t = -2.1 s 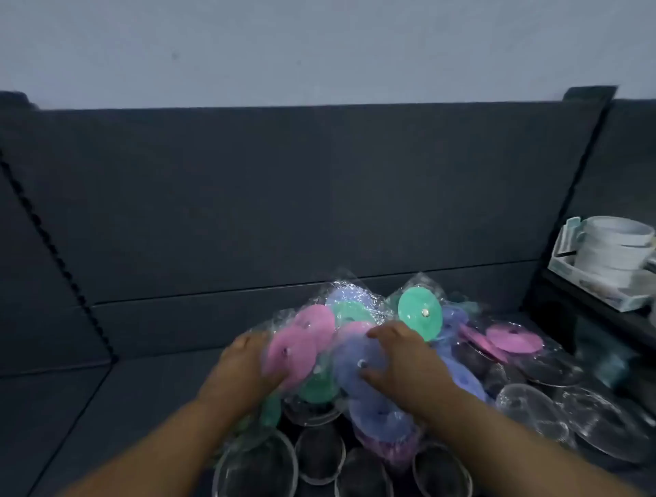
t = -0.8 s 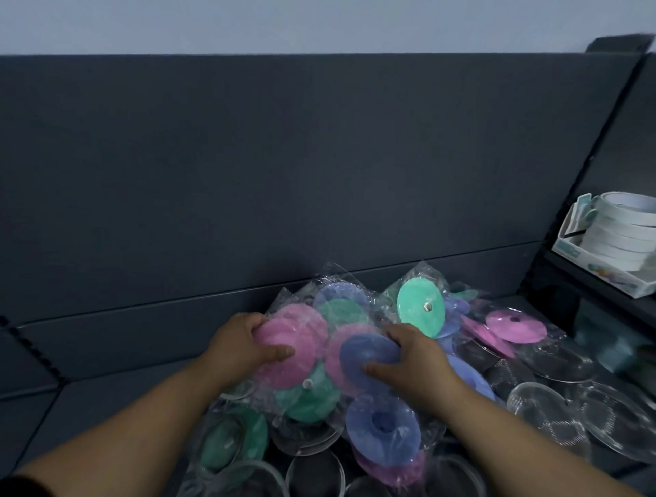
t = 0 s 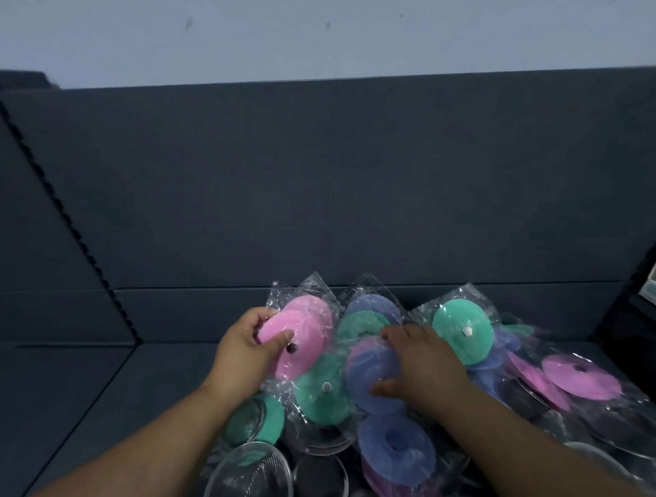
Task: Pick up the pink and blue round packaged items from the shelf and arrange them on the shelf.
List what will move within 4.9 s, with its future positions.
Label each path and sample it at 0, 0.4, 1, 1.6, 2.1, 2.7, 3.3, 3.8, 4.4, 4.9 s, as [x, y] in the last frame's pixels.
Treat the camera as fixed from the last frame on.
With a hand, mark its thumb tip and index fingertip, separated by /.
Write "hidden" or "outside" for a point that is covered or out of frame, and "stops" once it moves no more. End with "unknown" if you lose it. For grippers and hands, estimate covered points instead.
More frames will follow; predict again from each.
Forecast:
pair of pink round packaged items: [297, 336] [286, 351] [189, 356] outside outside outside outside outside outside outside
blue round packaged item: [373, 379] [369, 376] [316, 340] outside outside outside outside outside outside outside
single pink round packaged item: [361, 347] [362, 350] hidden hidden hidden hidden hidden outside outside outside
left hand: [290, 333]/[284, 319] [278, 346]/[272, 334] [163, 353]/[157, 347] outside outside outside outside outside outside outside
right hand: [371, 381]/[379, 330] [362, 387]/[369, 329] [306, 336]/[324, 303] outside outside outside outside outside outside outside

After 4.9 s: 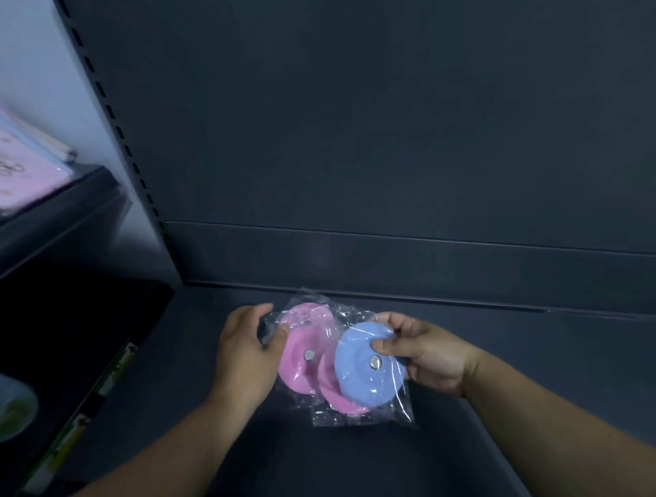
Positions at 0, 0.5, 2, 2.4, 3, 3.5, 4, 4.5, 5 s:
pair of pink round packaged items: [306, 346] [306, 328] [289, 322] [267, 320] [257, 316] [257, 316] [255, 314] [255, 307] [262, 306]
blue round packaged item: [370, 363] [406, 341] [405, 344] [405, 344] [405, 344] [405, 344] [405, 344] [405, 344] [388, 339]
single pink round packaged item: [334, 387] [321, 381] [298, 396] [298, 396] [292, 394] [264, 369] [249, 372] [251, 364] [263, 360]
left hand: [281, 327]/[272, 306] [296, 363]/[298, 359] [274, 324]/[262, 298] [251, 319]/[239, 290] [266, 368]/[252, 358] [248, 358]/[220, 332] [244, 342]/[238, 319] [245, 335]/[228, 306] [287, 383]/[250, 310]
right hand: [373, 349]/[363, 330] [400, 327]/[406, 304] [315, 318]/[312, 317] [293, 306]/[295, 282] [290, 400]/[317, 334] [267, 367]/[293, 308] [273, 360]/[290, 324] [270, 350]/[286, 314] [353, 349]/[372, 315]

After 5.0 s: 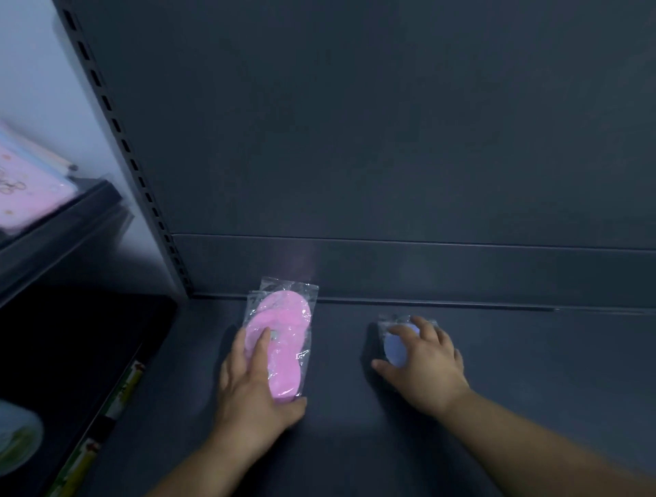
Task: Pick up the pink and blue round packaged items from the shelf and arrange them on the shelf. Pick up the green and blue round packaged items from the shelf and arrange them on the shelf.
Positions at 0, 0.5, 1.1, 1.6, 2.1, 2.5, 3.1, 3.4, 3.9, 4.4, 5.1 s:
pair of pink round packaged items: [283, 319] [284, 318] [282, 316] [304, 323] stops
blue round packaged item: [403, 344] [381, 340] [398, 337] [404, 337] stops
single pink round packaged item: [282, 373] [281, 357] [247, 374] [308, 375] stops
left hand: [306, 396]/[264, 322] [308, 366]/[259, 309] [350, 372]/[310, 315] outside unknown
right hand: [371, 357]/[387, 321] [362, 352]/[369, 323] [397, 359]/[406, 325] outside unknown

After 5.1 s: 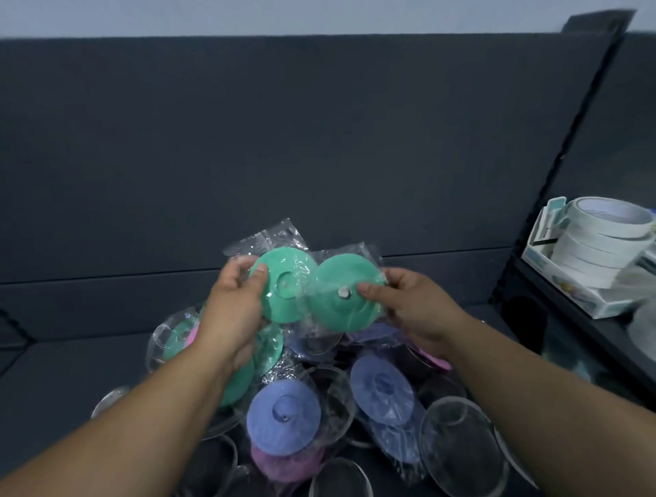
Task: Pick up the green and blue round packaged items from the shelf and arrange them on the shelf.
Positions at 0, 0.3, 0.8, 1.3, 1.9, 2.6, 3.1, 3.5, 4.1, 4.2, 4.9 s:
green round packaged item: [284, 284] [265, 292] [185, 296] [162, 306] [14, 413] hidden hidden hidden hidden outside outside
green round packaged item: [344, 293] [321, 306] [230, 308] [212, 313] [89, 425] hidden hidden hidden outside outside outside
blue round packaged item: [280, 289] [280, 289] [280, 289] [265, 268] [121, 371] outside hidden outside outside outside outside
left hand: [262, 263]/[267, 262] [282, 302]/[266, 274] [209, 308]/[187, 286] [180, 315]/[155, 293] [32, 434]/[4, 405] unknown
right hand: [357, 289]/[356, 286] [330, 303]/[330, 300] [300, 291]/[312, 265] [284, 261]/[283, 264] [127, 382]/[128, 348] unknown

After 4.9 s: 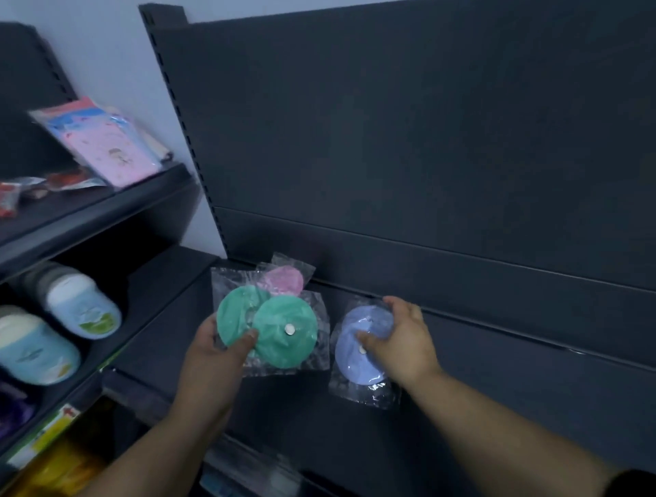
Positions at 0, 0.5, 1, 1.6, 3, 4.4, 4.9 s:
green round packaged item: [241, 314] [278, 278] [308, 286] [299, 296] [588, 399] [571, 376] [586, 378]
green round packaged item: [286, 331] [312, 301] [336, 313] [325, 327] outside [581, 444] [581, 434]
blue round packaged item: [362, 353] [367, 351] [391, 359] [402, 350] [420, 364] stops
left hand: [254, 330]/[243, 308] [285, 294]/[280, 273] [310, 302]/[308, 284] [300, 314]/[300, 293] [569, 401]/[595, 362] [548, 413]/[540, 368] [559, 409]/[540, 357]
right hand: [355, 330]/[382, 296] [357, 351]/[372, 317] [380, 360]/[403, 329] [395, 351]/[424, 329] outside [581, 419]/[607, 371] [600, 493]/[602, 398]

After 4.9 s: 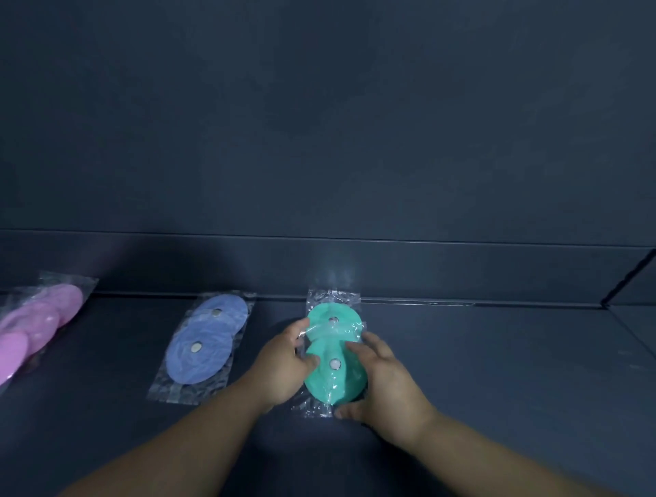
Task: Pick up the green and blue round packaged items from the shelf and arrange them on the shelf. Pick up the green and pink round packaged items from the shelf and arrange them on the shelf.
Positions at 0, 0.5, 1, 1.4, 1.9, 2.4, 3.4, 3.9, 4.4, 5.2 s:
green round packaged item: [335, 369] [334, 354] [334, 358] [334, 358] hidden hidden hidden hidden hidden hidden
left hand: [317, 354]/[309, 314] [315, 368]/[306, 326] [335, 397]/[329, 335] outside outside outside outside outside outside outside
right hand: [335, 412]/[344, 335] [333, 381]/[347, 327] [394, 414]/[425, 363] outside unknown

